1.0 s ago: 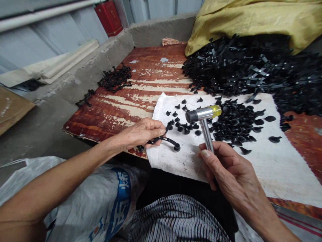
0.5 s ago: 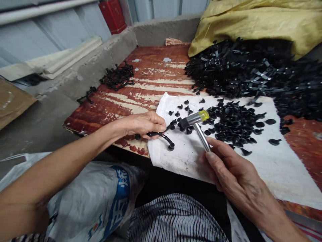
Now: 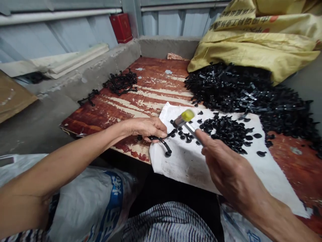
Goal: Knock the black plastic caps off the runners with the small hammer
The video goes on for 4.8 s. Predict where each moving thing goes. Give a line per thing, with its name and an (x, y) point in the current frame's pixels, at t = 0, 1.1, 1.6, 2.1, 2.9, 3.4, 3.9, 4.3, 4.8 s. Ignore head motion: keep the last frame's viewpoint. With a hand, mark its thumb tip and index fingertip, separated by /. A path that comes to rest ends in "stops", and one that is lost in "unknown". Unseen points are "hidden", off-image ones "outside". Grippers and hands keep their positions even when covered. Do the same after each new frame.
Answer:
small hammer with yellow and black tips: (195, 134) (259, 150) (265, 150) (272, 150) (215, 162) (235, 157) stops
black plastic runner with caps: (159, 138) (120, 87) hidden hidden hidden hidden hidden hidden hidden
black plastic runner with caps: hidden hidden hidden (214, 87) (186, 155) (175, 143) stops
left hand: (167, 140)/(157, 141) (125, 70)/(124, 72) (213, 83)/(213, 85) (210, 88)/(206, 96) (191, 148)/(185, 152) (179, 134)/(177, 141) stops
right hand: (208, 153)/(196, 130) (265, 152)/(253, 142) unknown

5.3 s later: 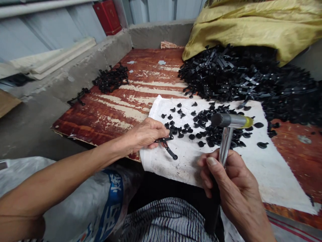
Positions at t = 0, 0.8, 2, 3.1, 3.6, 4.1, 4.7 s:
small hammer with yellow and black tips: (224, 153) (232, 138) (195, 136) (224, 158) (225, 158) (223, 157) (222, 159)
black plastic runner with caps: (164, 141) (164, 141) (166, 148) (171, 139) (171, 140) stops
left hand: (168, 132)/(167, 139) (168, 133)/(164, 139) (177, 143)/(169, 144) (172, 136)/(167, 134) (172, 135)/(167, 134) (173, 135)/(167, 134) (174, 137)/(169, 135)
right hand: (208, 155)/(209, 160) (230, 155)/(231, 117) (179, 139)/(186, 148) (226, 170)/(218, 153) (227, 169)/(219, 152) (224, 171)/(217, 153) (225, 172)/(215, 154)

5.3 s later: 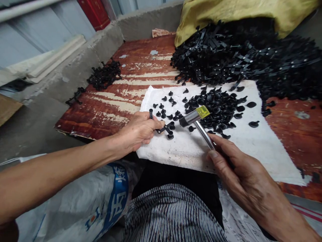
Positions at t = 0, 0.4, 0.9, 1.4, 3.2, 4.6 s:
small hammer with yellow and black tips: (208, 141) (204, 131) (201, 132) (204, 133) hidden (223, 136)
black plastic runner with caps: (162, 129) (162, 130) (161, 129) (161, 129) (172, 141) (172, 138)
left hand: (163, 124)/(156, 123) (165, 123)/(158, 123) (163, 123)/(157, 122) (164, 123)/(158, 123) (175, 128)/(170, 135) (177, 126)/(169, 135)
right hand: (210, 151)/(201, 136) (213, 151)/(198, 121) stops

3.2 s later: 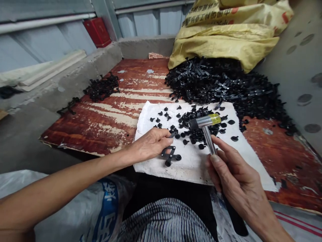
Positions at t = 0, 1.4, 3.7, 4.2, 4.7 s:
small hammer with yellow and black tips: hidden (213, 149) (195, 139) (192, 145) (187, 149)
black plastic runner with caps: (170, 154) (169, 151) (169, 149) (171, 161) (161, 153)
left hand: (172, 141)/(168, 149) (173, 139)/(167, 148) (173, 138)/(166, 146) (173, 149)/(167, 155) (165, 142)/(163, 151)

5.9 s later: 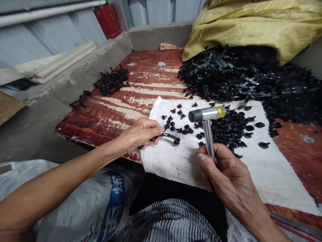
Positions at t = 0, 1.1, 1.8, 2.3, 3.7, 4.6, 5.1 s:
small hammer with yellow and black tips: (210, 147) (208, 146) (208, 146) (208, 146) (182, 126) (270, 135) (282, 137)
black plastic runner with caps: (163, 135) (160, 136) (160, 135) (160, 135) (155, 133) (112, 75) hidden
left hand: (163, 130)/(158, 140) (163, 133)/(163, 135) (163, 131)/(163, 136) (162, 130)/(163, 135) (160, 131)/(154, 137) (119, 66)/(119, 69) (205, 78)/(206, 76)
right hand: (200, 153)/(199, 159) (198, 153)/(199, 159) (198, 153)/(198, 158) (199, 153)/(200, 161) (199, 142)/(182, 118) (268, 138)/(259, 124) unknown

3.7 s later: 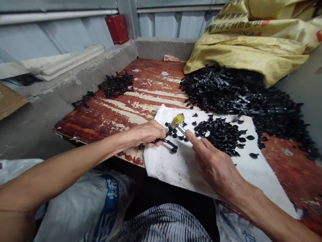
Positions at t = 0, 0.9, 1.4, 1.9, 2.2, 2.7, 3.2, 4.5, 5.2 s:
small hammer with yellow and black tips: (188, 136) (261, 149) (271, 151) (280, 154) (291, 164) (269, 135) (276, 143) (223, 159) (223, 160)
black plastic runner with caps: (161, 140) (123, 81) hidden hidden hidden hidden hidden hidden hidden
black plastic runner with caps: hidden hidden hidden (200, 65) (192, 82) (218, 126) (212, 123) (165, 141) (165, 142)
black plastic runner with caps: hidden hidden hidden hidden hidden (239, 125) (239, 131) (210, 143) (210, 144)
left hand: (165, 138)/(161, 143) (130, 75)/(130, 77) (206, 93)/(207, 92) (195, 67)/(196, 68) (186, 79)/(188, 77) (212, 125)/(203, 123) (202, 122)/(205, 119) (164, 135)/(164, 140) (164, 135)/(165, 140)
right hand: (203, 151)/(189, 128) (261, 152)/(252, 139) unknown

